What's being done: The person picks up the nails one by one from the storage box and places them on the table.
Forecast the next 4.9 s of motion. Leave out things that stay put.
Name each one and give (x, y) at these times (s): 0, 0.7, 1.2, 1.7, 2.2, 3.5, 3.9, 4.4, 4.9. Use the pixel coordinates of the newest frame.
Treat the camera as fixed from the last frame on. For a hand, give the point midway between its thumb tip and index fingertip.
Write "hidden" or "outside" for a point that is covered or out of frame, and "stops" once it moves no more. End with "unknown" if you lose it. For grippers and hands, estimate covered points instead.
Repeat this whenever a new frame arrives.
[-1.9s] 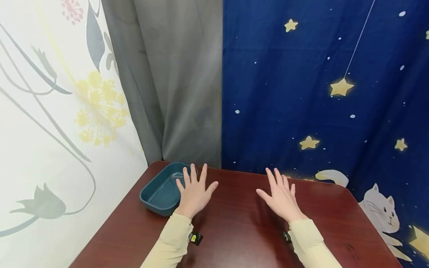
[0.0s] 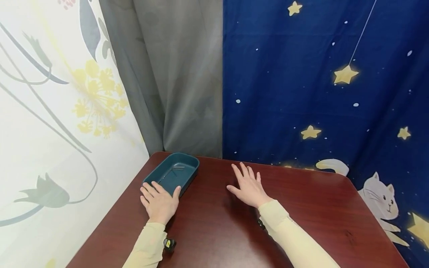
teal plastic storage box: (172, 175) (174, 176) (186, 179) (200, 185) (210, 188) (231, 191) (234, 194) (238, 197) (239, 198)
left hand: (161, 186) (159, 186) (168, 188) (178, 191) (186, 192) (207, 189) (211, 191) (215, 195) unknown

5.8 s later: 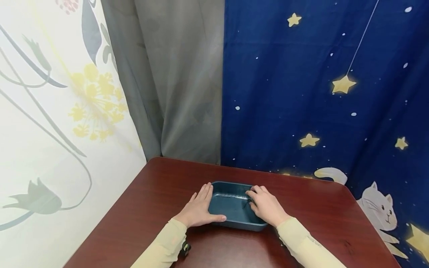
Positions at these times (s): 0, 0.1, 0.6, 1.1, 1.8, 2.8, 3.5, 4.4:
thin metal nail: hidden hidden hidden hidden hidden hidden (267, 195) (283, 205)
right hand: (244, 199) (243, 200) (240, 207) (238, 211) (244, 208) (254, 203) (270, 201) (286, 212)

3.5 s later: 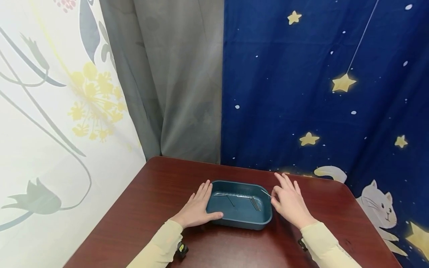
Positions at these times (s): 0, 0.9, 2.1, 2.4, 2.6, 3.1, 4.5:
thin metal nail: (267, 194) (283, 204) (281, 211) stops
right hand: (270, 199) (286, 210) (285, 214) (280, 206) (274, 200) (247, 195) (229, 202)

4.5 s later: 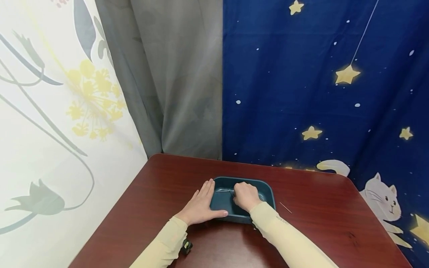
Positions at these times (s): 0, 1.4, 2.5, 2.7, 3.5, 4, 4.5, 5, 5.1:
thin metal nail: hidden hidden (248, 187) (252, 185) (274, 184) (285, 193) (287, 200) stops
right hand: (232, 199) (235, 198) (251, 195) (256, 194) (278, 192) (287, 200) (290, 207) stops

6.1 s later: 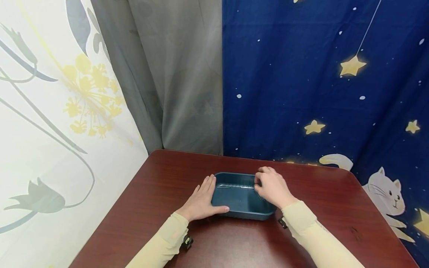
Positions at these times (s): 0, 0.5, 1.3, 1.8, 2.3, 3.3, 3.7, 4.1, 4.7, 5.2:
thin metal nail: (225, 187) (225, 187) (225, 189) (225, 190) (227, 193) (250, 185) (261, 187) (272, 184) (286, 185) (293, 192)
right hand: (253, 186) (231, 187) (225, 187) (225, 189) (227, 195) (254, 192) (266, 194) (276, 192) (291, 193) (298, 199)

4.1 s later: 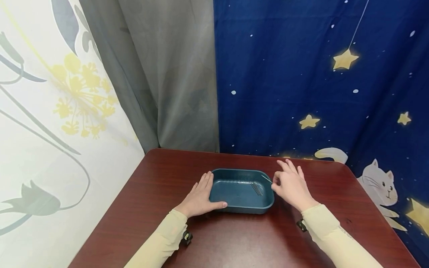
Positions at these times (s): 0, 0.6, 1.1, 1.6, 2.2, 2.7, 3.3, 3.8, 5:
thin metal nail: (267, 179) (281, 180) (288, 186) (290, 190) stops
right hand: (272, 186) (286, 187) (294, 193) (294, 196) (293, 198) (291, 194) (270, 179) (252, 186) (252, 192)

